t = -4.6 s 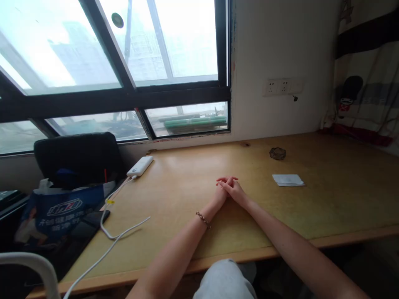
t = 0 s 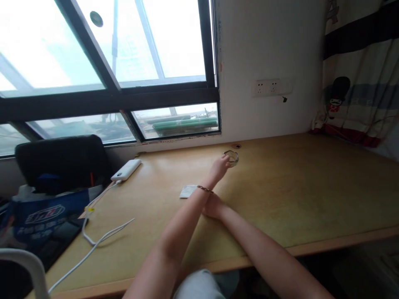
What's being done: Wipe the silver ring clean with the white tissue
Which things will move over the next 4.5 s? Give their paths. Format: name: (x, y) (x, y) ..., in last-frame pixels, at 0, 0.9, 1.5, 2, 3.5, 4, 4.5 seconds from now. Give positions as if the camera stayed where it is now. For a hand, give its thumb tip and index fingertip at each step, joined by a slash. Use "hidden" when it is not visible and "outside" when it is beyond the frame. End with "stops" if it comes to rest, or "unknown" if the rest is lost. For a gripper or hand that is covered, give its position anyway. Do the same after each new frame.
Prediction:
silvery faceted glass ring (ashtray-like): (231, 158) (156, 175) (153, 175) (153, 174) stops
white tissue: (189, 192) (191, 194) (191, 194) (191, 194) (161, 200) (143, 204) (141, 205)
left hand: (231, 167)/(230, 163) (159, 182)/(160, 178) (158, 181)/(158, 177) (156, 179)/(157, 175) (170, 211)/(174, 203) (155, 212)/(158, 206) (207, 179)/(214, 183)
right hand: (197, 202)/(195, 200) (197, 204)/(194, 205) (198, 203)/(195, 205) (197, 203)/(195, 205) (209, 195)/(206, 200) (208, 195)/(207, 200) (203, 187)/(202, 193)

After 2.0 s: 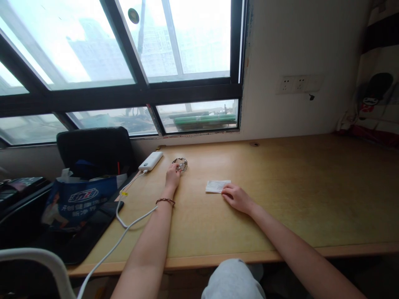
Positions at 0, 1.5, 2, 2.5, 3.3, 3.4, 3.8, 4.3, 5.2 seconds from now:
white tissue: (218, 186) (190, 189) (175, 192) stops
left hand: (180, 170)/(181, 166) (198, 200)/(200, 193) (184, 200)/(186, 195) (235, 173)/(240, 177) (239, 179)/(245, 184) (239, 179)/(245, 186) (240, 179)/(244, 187) stops
right hand: (225, 195)/(221, 197) (235, 188)/(232, 193) (234, 188)/(232, 193) (231, 180)/(228, 186) (230, 183)/(232, 194) (230, 184)/(232, 196) stops

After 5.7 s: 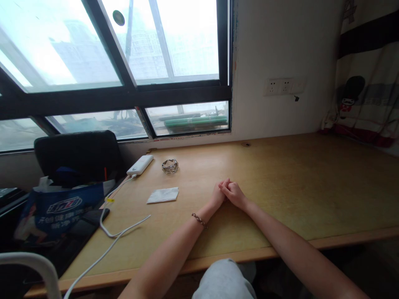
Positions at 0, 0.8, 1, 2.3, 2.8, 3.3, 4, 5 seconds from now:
white tissue: (163, 195) (163, 195) (170, 189) (231, 173) (224, 178) (224, 180) (223, 182) (235, 175)
left hand: (230, 179)/(233, 188) (201, 178)/(188, 175) (203, 179)/(193, 175) (227, 183)/(232, 181) (221, 178)/(224, 183) (223, 181)/(223, 181) (221, 180)/(219, 176) (204, 172)/(204, 171)
right hand: (220, 185)/(225, 198) (223, 182)/(223, 186) (223, 183)/(223, 187) (226, 178)/(225, 181) (227, 177)/(227, 183) (228, 177)/(227, 180) (231, 177)/(230, 183) (242, 177)/(237, 172)

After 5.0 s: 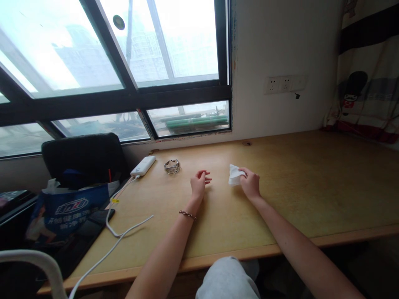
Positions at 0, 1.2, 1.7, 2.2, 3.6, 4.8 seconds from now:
silvery faceted glass ring (ashtray-like): (172, 167) (174, 167) (219, 164) (231, 172) (232, 176) (225, 181)
white tissue: (236, 174) (234, 177) (235, 173) (241, 173) (238, 179) (231, 183)
left hand: (205, 172)/(206, 171) (178, 172)/(176, 168) (218, 176)/(221, 172) (231, 183)/(231, 173) (235, 186)/(230, 180) (226, 178)/(223, 181)
right hand: (244, 175)/(238, 171) (239, 176)/(236, 174) (240, 169)/(235, 170) (238, 170)/(234, 171) (234, 176)/(233, 179) (230, 180)/(231, 182)

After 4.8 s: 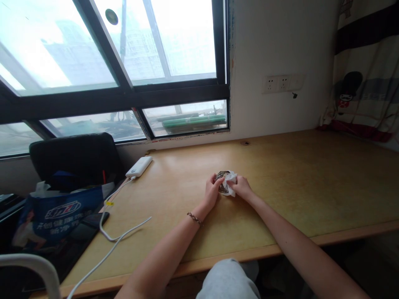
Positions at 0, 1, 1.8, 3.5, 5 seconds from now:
silvery faceted glass ring (ashtray-like): (224, 182) (225, 175) (226, 174) (230, 177) (228, 177)
white tissue: (230, 184) (235, 179) (233, 180) hidden (236, 176)
left hand: (224, 178)/(222, 181) (218, 173)/(224, 172) (229, 181)/(231, 177) (231, 183)/(234, 182) (226, 179)/(231, 178)
right hand: (229, 180)/(229, 183) (234, 174)/(234, 179) (229, 174)/(227, 180) unknown

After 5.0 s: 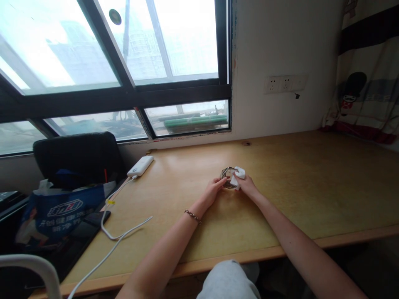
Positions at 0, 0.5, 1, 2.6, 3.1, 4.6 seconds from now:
white tissue: (238, 176) (235, 175) (238, 176) (238, 175) (245, 169) (224, 173)
left hand: (227, 179)/(233, 179) (234, 185)/(234, 180) (234, 186)/(232, 176) (233, 182)/(230, 178) (226, 176)/(227, 179) (228, 180)/(225, 176)
right hand: (235, 173)/(233, 177) (238, 177)/(234, 173) (237, 175)/(232, 177) (234, 173)/(230, 182) (249, 171)/(246, 167) (226, 179)/(222, 182)

